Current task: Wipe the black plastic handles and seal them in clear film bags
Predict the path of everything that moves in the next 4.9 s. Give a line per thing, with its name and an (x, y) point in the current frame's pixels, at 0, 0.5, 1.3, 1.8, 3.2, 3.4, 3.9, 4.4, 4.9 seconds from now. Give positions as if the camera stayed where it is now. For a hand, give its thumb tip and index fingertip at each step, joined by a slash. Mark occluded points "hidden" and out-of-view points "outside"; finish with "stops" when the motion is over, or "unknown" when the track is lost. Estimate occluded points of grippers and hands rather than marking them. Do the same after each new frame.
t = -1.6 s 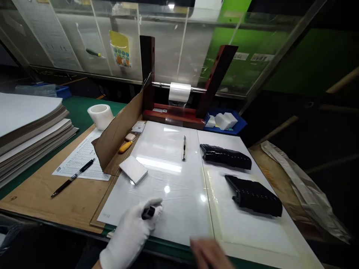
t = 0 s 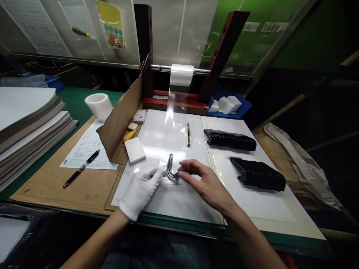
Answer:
black curved plastic handle: hidden hidden (237, 184) (146, 217) (162, 212) (157, 217) (149, 228) (149, 228) (153, 217)
white sponge pad: (135, 150) (135, 150) (135, 150) (135, 150) (152, 247) (164, 233) (170, 205) (168, 204) (176, 196)
left hand: (164, 168)/(165, 179) (159, 162)/(157, 159) (240, 179)/(240, 195) (133, 215)/(144, 231) (164, 222)/(165, 211) unknown
right hand: (179, 171)/(178, 165) (200, 176)/(198, 176) (256, 208)/(243, 202) unknown

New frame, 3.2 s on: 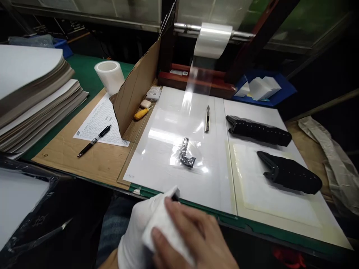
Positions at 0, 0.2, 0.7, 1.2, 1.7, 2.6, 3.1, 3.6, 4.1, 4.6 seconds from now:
black curved plastic handle: (176, 196) (170, 200) (160, 208) (160, 208) (164, 198) (163, 210) (175, 233) (169, 219) (164, 208) (166, 204)
white sponge pad: (164, 226) (177, 216) (183, 189) (180, 188) (189, 181) (174, 193) (174, 211) (180, 202) (182, 188) (189, 185)
right hand: (179, 221)/(170, 204) (188, 215)/(178, 197) (177, 213)/(167, 199) (161, 230)/(157, 212) (186, 194)/(179, 180) (184, 206)/(176, 186) (191, 220)/(176, 201) (183, 212)/(177, 193) (187, 204)/(174, 188) (186, 205)/(175, 187)

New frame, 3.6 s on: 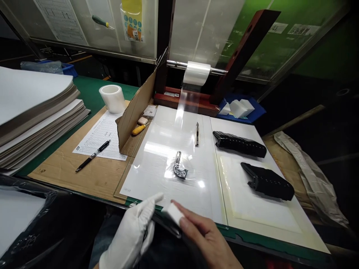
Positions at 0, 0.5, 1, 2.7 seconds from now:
black curved plastic handle: (165, 228) (160, 218) (162, 214) hidden
white sponge pad: (174, 214) (177, 199) (183, 196) (147, 213)
right hand: (177, 220)/(172, 203) (180, 213)/(169, 197) (180, 214)/(170, 197) (156, 221)/(145, 204)

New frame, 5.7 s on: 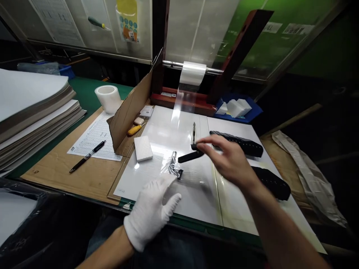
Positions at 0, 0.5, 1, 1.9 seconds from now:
black curved plastic handle: (191, 155) (179, 155) stops
left hand: (182, 198)/(179, 178) (178, 161)/(180, 149) (184, 159)/(187, 144) (175, 132)/(176, 116)
right hand: (196, 149)/(191, 149) (183, 131)/(183, 129) (192, 129)/(196, 128) (200, 127)/(198, 125)

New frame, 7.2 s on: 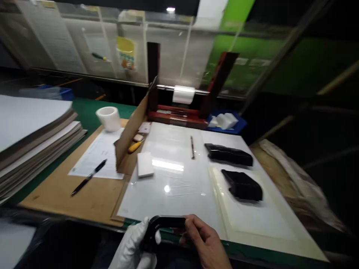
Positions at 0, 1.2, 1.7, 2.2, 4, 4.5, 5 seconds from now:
black curved plastic handle: (163, 223) (138, 215) (146, 215) (131, 253) (139, 230) stops
white sponge pad: (145, 164) (156, 187) (128, 240) (141, 221) (150, 213) (162, 207) (141, 236)
left hand: (148, 219)/(156, 232) (144, 211)/(146, 202) (144, 228)/(150, 221) (138, 245)/(140, 229) (129, 215)/(143, 210) (130, 218)/(142, 215) unknown
right hand: (184, 214)/(174, 221) (160, 200)/(158, 181) (146, 239)/(137, 228) (148, 238)/(138, 229) (156, 227)/(148, 209) (163, 219)/(161, 203) (151, 235)/(148, 226)

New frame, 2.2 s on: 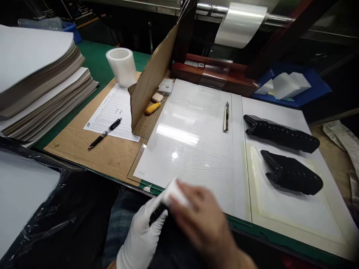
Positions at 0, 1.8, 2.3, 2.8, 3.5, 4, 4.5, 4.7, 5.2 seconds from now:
black curved plastic handle: (158, 212) (167, 196) (167, 192) (168, 195) (170, 201) (166, 208) (163, 212) (161, 213) hidden
white sponge pad: (175, 194) (184, 186) (201, 184) (176, 212) (196, 184) (192, 190) (183, 198) (184, 198) (175, 216)
left hand: (165, 209)/(166, 193) (158, 182)/(169, 176) (158, 183)/(168, 181) unknown
right hand: (180, 211)/(169, 199) (188, 199)/(180, 180) (198, 195)/(194, 177) (190, 215)/(178, 196) (187, 203)/(181, 183) (192, 202)/(180, 186) (191, 203)/(177, 187) (191, 205)/(178, 187) (180, 235)/(171, 214)

